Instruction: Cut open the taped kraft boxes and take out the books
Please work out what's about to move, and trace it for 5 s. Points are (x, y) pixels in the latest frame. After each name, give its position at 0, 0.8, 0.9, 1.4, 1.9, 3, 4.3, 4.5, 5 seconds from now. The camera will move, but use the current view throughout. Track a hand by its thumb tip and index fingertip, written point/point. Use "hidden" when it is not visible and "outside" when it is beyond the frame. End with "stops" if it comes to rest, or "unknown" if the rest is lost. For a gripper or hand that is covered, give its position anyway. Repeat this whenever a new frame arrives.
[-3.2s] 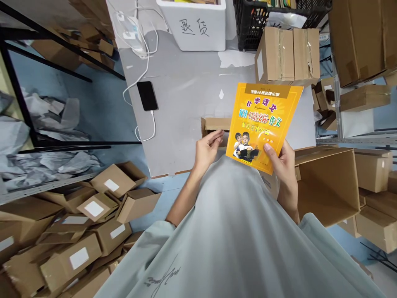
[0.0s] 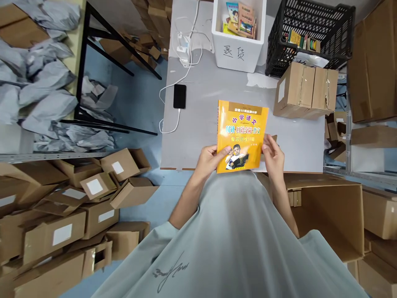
yellow paperback book: (241, 137) (253, 140) (252, 141) (240, 134) (250, 143) (262, 149) (247, 129) (242, 122) (233, 125)
left hand: (233, 148)/(231, 154) (226, 145)/(231, 141) (227, 147)/(233, 148) (247, 157)/(248, 150) (234, 142)/(232, 135) (246, 145)/(244, 143) (225, 137)/(224, 130) (234, 138)/(235, 134) (217, 131)/(217, 137)
right hand: (264, 145)/(263, 134) (266, 150)/(259, 146) (264, 150)/(258, 147) (247, 156)/(248, 137) (266, 150)/(257, 148) (280, 148)/(278, 145) (267, 140)/(269, 128) (251, 142)/(252, 125) (246, 143)/(249, 127)

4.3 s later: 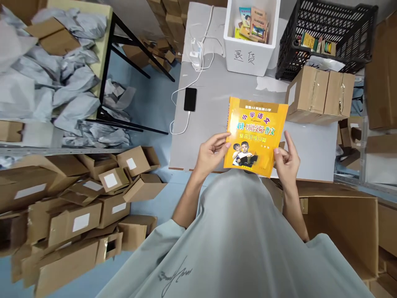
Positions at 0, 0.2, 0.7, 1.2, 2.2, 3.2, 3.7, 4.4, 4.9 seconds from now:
yellow paperback book: (254, 137) (250, 129) (241, 131) (239, 134) (239, 131) (246, 123) (245, 147) (253, 112) (280, 121)
left hand: (232, 144)/(231, 136) (241, 145)/(242, 140) (224, 137)/(224, 142) (216, 141)/(218, 144) (227, 148)/(221, 132) (241, 161)/(245, 154) (229, 156)/(233, 147) (244, 126)/(238, 113) (277, 128)/(265, 120)
right hand: (275, 148)/(277, 135) (258, 150)/(259, 133) (253, 151)/(256, 134) (262, 149)/(263, 133) (253, 145)/(259, 133) (236, 146)/(241, 138) (255, 152)/(254, 145) (267, 130)/(268, 114) (296, 137)/(290, 126)

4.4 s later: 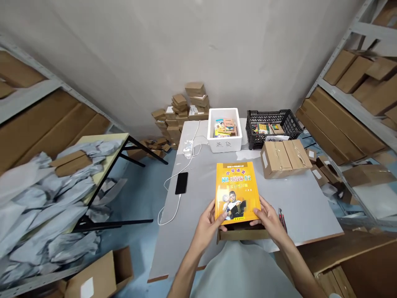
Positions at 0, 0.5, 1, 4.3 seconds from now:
yellow paperback book: (237, 193) (252, 194) (266, 127) (266, 127)
left hand: (231, 212)/(226, 195) (259, 201)/(251, 191) (257, 141)/(250, 137) unknown
right hand: (251, 209)/(250, 189) (279, 202)/(273, 189) (286, 146)/(286, 146) outside

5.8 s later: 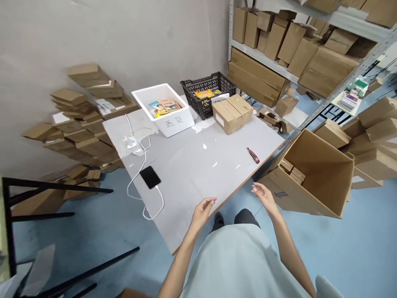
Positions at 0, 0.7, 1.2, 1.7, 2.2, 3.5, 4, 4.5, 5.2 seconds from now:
taped kraft box with white and yellow label: (241, 108) (241, 108) (239, 105) (256, 117) (223, 153) (214, 162) (215, 165) (217, 163) (220, 169)
left hand: (216, 200)/(217, 200) (246, 122)/(243, 121) (247, 113)/(240, 113) (250, 129)/(246, 122) (201, 157)/(205, 155) (210, 180)/(205, 181) (209, 189)/(207, 187) (206, 181)/(203, 181) (207, 189)/(205, 190)
right hand: (254, 188)/(253, 185) (246, 112)/(246, 111) (247, 107)/(246, 111) (260, 129)/(261, 133) (221, 171)/(223, 171) (231, 155)/(228, 156) (237, 161)/(234, 160) (233, 153)/(233, 155) (238, 160)/(236, 160)

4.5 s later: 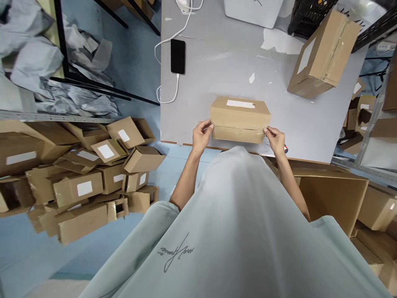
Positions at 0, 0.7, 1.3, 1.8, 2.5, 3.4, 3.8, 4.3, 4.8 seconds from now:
right hand: (264, 129)/(262, 128) (261, 137)/(260, 133) (260, 133)/(259, 129) (262, 127)/(258, 126) (261, 130)/(259, 128) (256, 141)/(255, 134) (260, 130)/(258, 127) (256, 129)/(256, 124) (260, 134)/(261, 128)

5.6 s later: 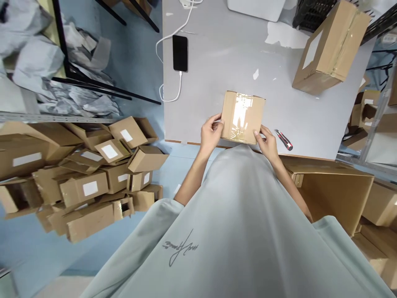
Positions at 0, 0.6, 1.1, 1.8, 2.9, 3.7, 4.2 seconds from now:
taped kraft box with white and yellow label: (242, 118) (256, 122) (257, 123) (247, 123) stops
taped kraft box with white label: (330, 48) (330, 48) (330, 48) (330, 48) (341, 69) (353, 58) (353, 58)
left hand: (223, 121)/(223, 115) (227, 122)/(228, 123) (230, 121)/(230, 120) (222, 118)/(221, 112) (316, 87)/(313, 83) (285, 113)/(283, 108) (226, 99)/(225, 112)
right hand: (256, 131)/(252, 125) (278, 133)/(278, 126) (279, 131)/(279, 123) (277, 123)/(273, 120) (333, 91)/(330, 89) (302, 110)/(292, 114) (275, 109)/(262, 118)

